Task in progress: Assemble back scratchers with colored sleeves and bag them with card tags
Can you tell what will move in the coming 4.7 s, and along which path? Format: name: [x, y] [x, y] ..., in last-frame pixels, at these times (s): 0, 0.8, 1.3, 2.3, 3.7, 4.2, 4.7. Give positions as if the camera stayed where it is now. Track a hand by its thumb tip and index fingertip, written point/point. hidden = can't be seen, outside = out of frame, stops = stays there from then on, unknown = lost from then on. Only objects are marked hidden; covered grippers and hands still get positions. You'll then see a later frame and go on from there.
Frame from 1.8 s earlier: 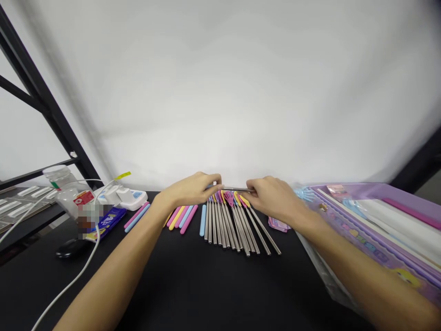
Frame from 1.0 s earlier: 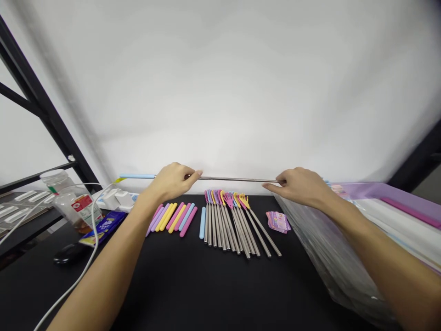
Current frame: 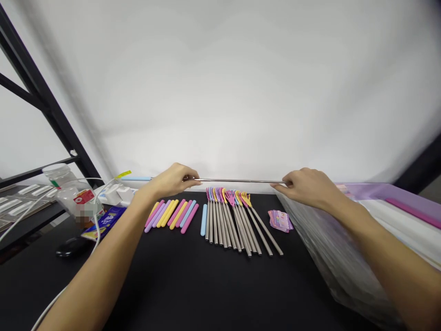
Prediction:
blue telescopic back scratcher: [231, 180] [240, 191] [234, 177] [236, 193] [252, 193] [237, 178] [245, 180]
clear plastic bag: hidden hidden hidden hidden [337, 224] [229, 222] [221, 229]
left hand: [203, 183]/[199, 187] [232, 194]/[224, 197] [188, 180]/[186, 179] [234, 200]/[227, 203] [250, 197]/[256, 199] [253, 194]/[253, 177] [242, 197]/[245, 179]
right hand: [270, 184]/[290, 195] [251, 193]/[260, 197] [266, 182]/[287, 192] [251, 194]/[260, 196] [312, 191]/[316, 193] [247, 169]/[245, 177] [250, 166]/[254, 175]

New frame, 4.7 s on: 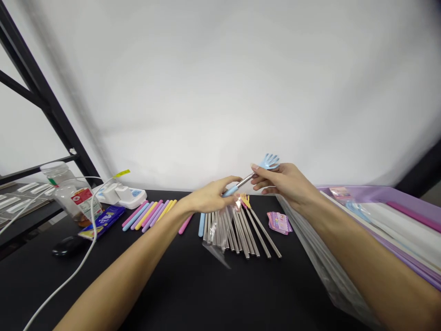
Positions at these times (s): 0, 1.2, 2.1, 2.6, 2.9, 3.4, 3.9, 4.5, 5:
blue telescopic back scratcher: [244, 181] [259, 187] [259, 198] [259, 205] [265, 209] [267, 203] [265, 203] [244, 190] [221, 178]
clear plastic bag: [219, 230] [214, 188] [214, 185] [216, 177] [206, 171] [204, 175] [204, 174] [210, 172] [219, 177]
left hand: [241, 198]/[244, 180] [220, 180]/[220, 173] [222, 186]/[215, 168] [227, 186]/[211, 166] [224, 182]/[222, 179] [222, 183]/[221, 188] [224, 178]/[220, 183] [238, 178]/[238, 179] [234, 179]/[234, 178]
right hand: [250, 167]/[253, 176] [244, 173]/[240, 186] [249, 200]/[241, 196] [266, 216]/[259, 211] [272, 214]/[267, 216] [272, 206]/[269, 207] [270, 207]/[267, 209] [243, 194]/[255, 187] [253, 204]/[258, 199]

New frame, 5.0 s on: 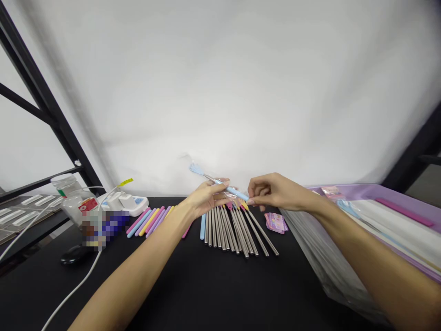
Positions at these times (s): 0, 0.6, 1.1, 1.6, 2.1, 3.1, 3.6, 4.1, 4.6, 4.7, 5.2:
blue telescopic back scratcher: [219, 183] [214, 176] [224, 187] [234, 194] [242, 218] [252, 269] stops
clear plastic bag: [217, 182] [215, 177] [224, 187] [233, 192] [242, 218] [250, 269] stops
pink and purple card tag: hidden hidden hidden hidden hidden [275, 219] [260, 207] [258, 207] [257, 207] [259, 206] [254, 184]
left hand: [231, 183]/[231, 183] [235, 184]/[232, 184] [241, 198]/[241, 192] [225, 171]/[227, 176] [225, 178]/[220, 169] [247, 219]/[245, 184] [247, 222]/[246, 186] stops
right hand: [249, 206]/[254, 201] [253, 210]/[250, 193] [250, 206]/[250, 205] [253, 225]/[251, 219] [271, 261]/[260, 245] [285, 233]/[277, 213] [261, 192]/[263, 192] [261, 212]/[252, 202] [260, 209]/[254, 203] [259, 210]/[253, 201] [255, 188]/[260, 187]

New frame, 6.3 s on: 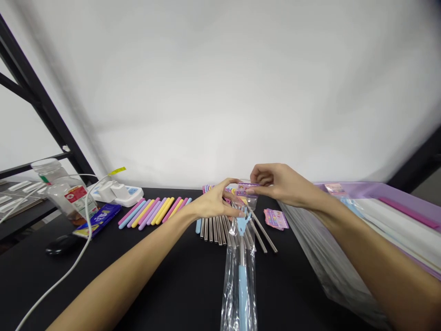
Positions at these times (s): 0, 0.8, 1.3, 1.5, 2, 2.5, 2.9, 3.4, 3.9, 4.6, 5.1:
blue telescopic back scratcher: [243, 267] [245, 265] [261, 229] [291, 207] [401, 240] [404, 240] hidden hidden hidden hidden hidden
clear plastic bag: [240, 267] [243, 265] [264, 238] [293, 211] [401, 240] [404, 240] hidden hidden hidden hidden hidden
pink and purple card tag: [246, 190] [244, 194] [228, 168] [237, 158] [330, 177] [337, 186] hidden hidden hidden hidden hidden
left hand: [247, 218]/[244, 184] [246, 214]/[243, 186] [240, 182]/[229, 166] [251, 167]/[232, 159] [296, 233]/[295, 207] [285, 233]/[284, 212] [286, 228]/[281, 211] [281, 232]/[274, 216] [280, 231]/[276, 209] [282, 232]/[276, 212] [243, 198]/[241, 196]
right hand: [247, 190]/[255, 187] [247, 192]/[247, 193] [247, 214]/[257, 203] [273, 198]/[274, 193] [375, 220]/[363, 207] [343, 191]/[344, 192] [311, 198]/[310, 194] [298, 213]/[295, 205] [295, 209]/[288, 206] [291, 211]/[286, 207] [265, 205]/[256, 198]

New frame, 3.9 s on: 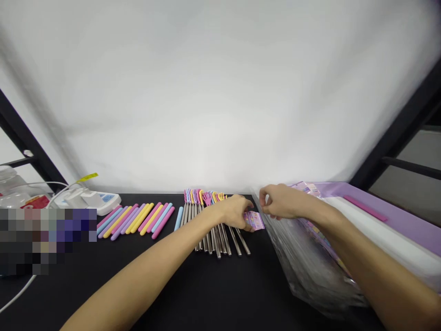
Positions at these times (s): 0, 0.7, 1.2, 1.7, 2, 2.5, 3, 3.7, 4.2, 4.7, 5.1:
metal back scratcher with yellow claw: [238, 234] [238, 234] [238, 234] [231, 221] [214, 216] [208, 216] [199, 181] [205, 174] [205, 179] [205, 189] [202, 193]
yellow handle sleeve: hidden hidden hidden hidden [135, 225] [147, 225] [164, 224] [163, 220] [171, 205] [170, 201] [174, 198]
left hand: [254, 234]/[253, 212] [256, 235]/[252, 215] [218, 203]/[217, 201] [176, 202]/[180, 204] [148, 211]/[157, 208] [149, 218]/[159, 211] [174, 222]/[186, 212] [176, 218]/[170, 215] [192, 205]/[194, 208] [187, 202]/[187, 209] [198, 201]/[199, 205]
right hand: [268, 211]/[262, 209] [265, 213]/[261, 209] [240, 208]/[233, 202] [228, 213]/[224, 207] [205, 206]/[208, 196] [200, 208]/[202, 196] [203, 170]/[207, 170] [207, 172]/[213, 168] [199, 187]/[202, 181] [214, 191]/[218, 195] [203, 199]/[204, 206]

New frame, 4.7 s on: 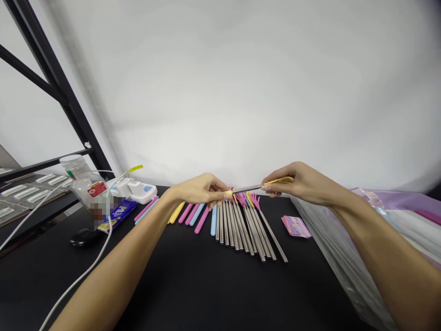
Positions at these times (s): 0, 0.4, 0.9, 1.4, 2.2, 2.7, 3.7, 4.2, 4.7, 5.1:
metal back scratcher with yellow claw: [255, 187] [253, 190] [249, 197] [249, 189] [230, 178] [229, 184] [247, 193] [247, 194] [247, 192] [247, 185]
yellow handle sleeve: [218, 196] [221, 193] [216, 193] [172, 182] [118, 169] [122, 175] [223, 193] [222, 193] [194, 184] [169, 176]
left hand: [236, 198]/[231, 206] [245, 198]/[243, 203] [235, 199]/[228, 202] [231, 196]/[231, 196] [222, 184]/[212, 190] [233, 188]/[227, 190] [232, 196]/[230, 200] [238, 196]/[234, 200] [235, 191]/[236, 189] [237, 189]/[236, 181]
right hand: [264, 189]/[265, 194] [253, 196]/[250, 204] [248, 204]/[257, 210] [257, 203]/[280, 199] [279, 194]/[303, 189] [271, 198]/[292, 193] [244, 200]/[256, 203] [248, 199]/[258, 208] [249, 195]/[265, 205] [255, 189]/[275, 196]

